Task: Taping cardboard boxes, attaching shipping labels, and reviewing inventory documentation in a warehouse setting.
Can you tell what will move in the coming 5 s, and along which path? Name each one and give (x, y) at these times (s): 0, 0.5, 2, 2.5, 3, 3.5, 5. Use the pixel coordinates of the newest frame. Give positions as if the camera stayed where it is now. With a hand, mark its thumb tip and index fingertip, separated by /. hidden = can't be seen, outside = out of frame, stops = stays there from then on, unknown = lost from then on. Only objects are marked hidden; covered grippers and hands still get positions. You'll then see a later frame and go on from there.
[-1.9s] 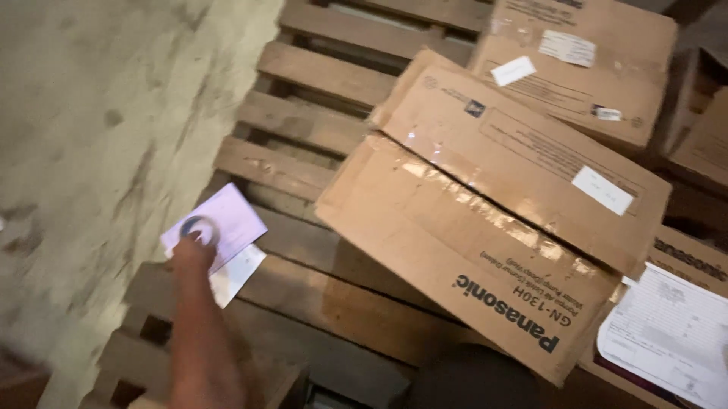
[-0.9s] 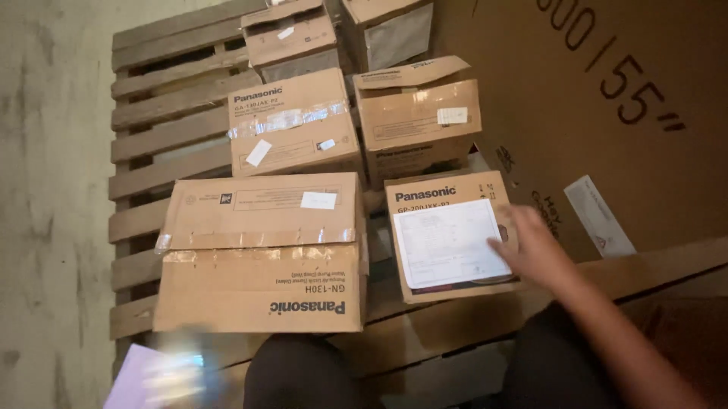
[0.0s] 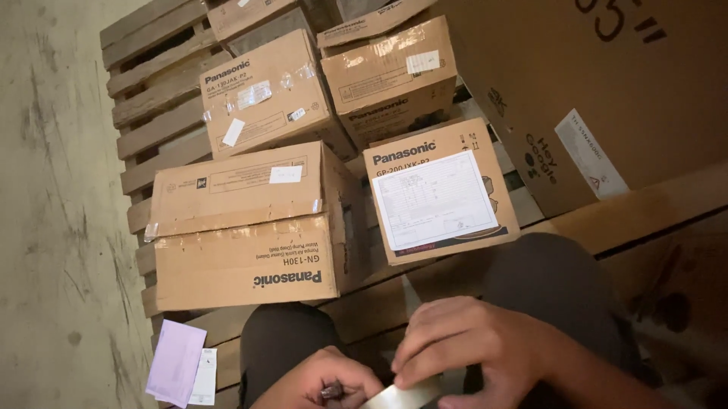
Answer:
roll of clear tape: (403, 396) (404, 402) (433, 389) (448, 381) (452, 335) (393, 229) hidden
small dark pen-like tool: (331, 391) (342, 389) hidden (360, 381) hidden hidden hidden
left hand: outside outside (430, 379)/(422, 376) (392, 374)/(364, 379) (434, 377)/(423, 378) (400, 257)/(376, 263) (363, 191)/(348, 181)
right hand: (436, 405)/(398, 387) (433, 405)/(426, 394) outside outside (516, 305)/(531, 316) (501, 164)/(512, 161) (462, 136)/(458, 144)

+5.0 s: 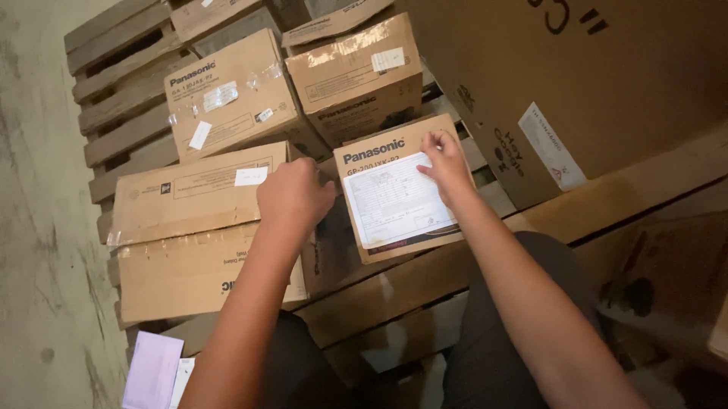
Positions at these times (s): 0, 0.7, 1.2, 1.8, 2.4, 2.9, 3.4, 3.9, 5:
white printed shipping document: (399, 200) (410, 188) stops
left hand: (327, 191)/(313, 182) (326, 183)/(313, 174) (330, 183)/(314, 170) (347, 166)/(336, 162) (342, 161)/(340, 163) (342, 158)/(342, 161) stops
right hand: (427, 133)/(424, 141) (444, 131)/(437, 140) (449, 125)/(442, 131) (459, 130)/(468, 136) (451, 135)/(454, 136) (452, 134)/(458, 138) (451, 133)/(455, 138) (450, 135)/(457, 139) (384, 177)/(389, 145)

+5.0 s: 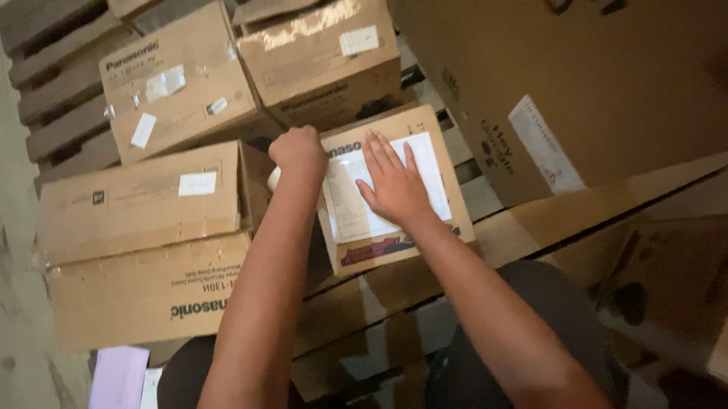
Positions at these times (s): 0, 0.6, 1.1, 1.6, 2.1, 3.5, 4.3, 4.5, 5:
roll of clear tape: (275, 180) (289, 182) (301, 184) hidden hidden hidden (315, 158) (312, 164) (310, 167)
left hand: (312, 156)/(309, 153) (310, 156)/(306, 161) (313, 159)/(296, 159) (316, 158)/(307, 152) (315, 157)/(313, 168) (312, 168)/(304, 153) (317, 167)/(309, 146) (313, 167)/(310, 148) (313, 169)/(300, 150)
right hand: (358, 180)/(363, 143) (330, 191)/(332, 158) (321, 193)/(326, 161) (321, 194)/(326, 162) (321, 195)/(327, 162) (331, 176)/(322, 161) (327, 137)/(324, 136) (371, 117)/(364, 114) (328, 170)/(323, 162)

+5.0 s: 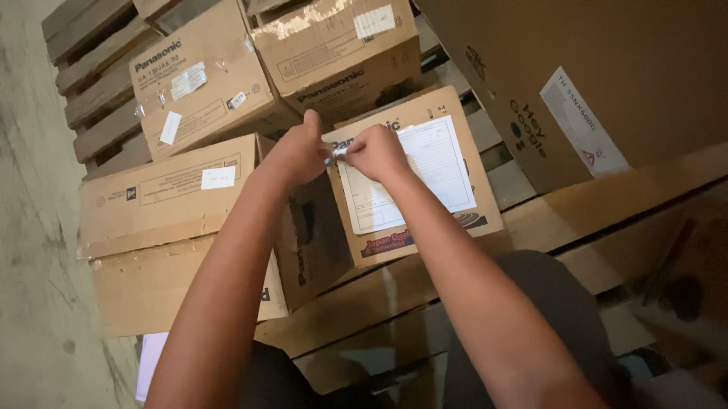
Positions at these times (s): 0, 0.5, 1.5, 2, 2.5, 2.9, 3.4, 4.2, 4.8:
roll of clear tape: (326, 156) (327, 157) (327, 156) (323, 156) (316, 154) (315, 154) (318, 156) (314, 149) (311, 147)
left hand: (330, 158)/(316, 139) (326, 156)/(317, 138) (329, 156)/(317, 138) (323, 160)/(311, 139) (321, 152)/(305, 133) (319, 152)/(303, 132) (315, 147)/(309, 131) (309, 142)/(303, 126) (291, 167)/(283, 147)

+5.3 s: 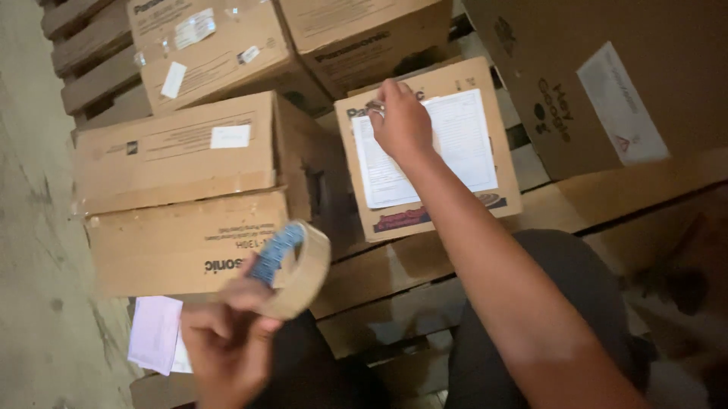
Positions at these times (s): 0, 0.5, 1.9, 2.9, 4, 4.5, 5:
roll of clear tape: (291, 269) (265, 303) (324, 300) (340, 289) (380, 346) (377, 365) (379, 378)
small dark pen-like tool: (374, 108) (358, 115) (402, 296) (419, 386) hidden (669, 322) outside
left hand: (265, 319)/(227, 332) (240, 353)/(207, 366) (338, 334)/(337, 342) (349, 317)/(318, 323) (355, 396)/(347, 364) outside/(340, 388) outside
right hand: (373, 110)/(381, 106) (357, 118)/(364, 112) (358, 281)/(361, 289) (361, 369)/(377, 367) (668, 282)/(693, 263) (620, 294)/(618, 289) (472, 367)/(482, 380)

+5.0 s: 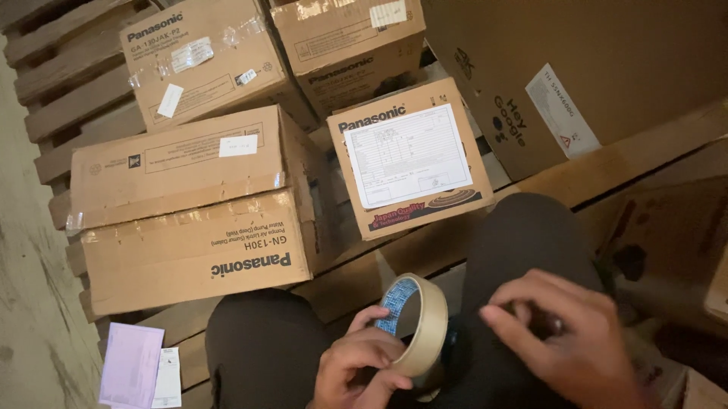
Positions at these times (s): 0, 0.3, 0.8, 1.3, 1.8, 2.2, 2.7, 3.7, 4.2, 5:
roll of clear tape: (411, 325) (412, 327) (405, 328) (407, 317) (405, 306) (410, 301) (404, 303) (424, 313) (433, 325) (431, 320)
small dark pen-like tool: (551, 324) (536, 337) (501, 328) (472, 317) (483, 325) (490, 332) (491, 294) (563, 378) (568, 353) (545, 336)
left hand: (412, 370)/(385, 366) (416, 369)/(393, 382) (421, 372)/(404, 384) (426, 352)/(419, 358) (429, 342)/(408, 351) (434, 336)/(405, 343) (430, 321)/(422, 294) (460, 358)/(426, 308) (466, 370)/(423, 317) (410, 323)/(418, 295)
right hand: (485, 306)/(493, 316) (459, 328)/(454, 310) (454, 310)/(453, 323) (483, 326)/(466, 321) (500, 332)/(478, 330) (495, 336)/(483, 334) (468, 287)/(471, 303) (519, 343)/(531, 379) (530, 326)/(532, 350) (506, 310)/(504, 322)

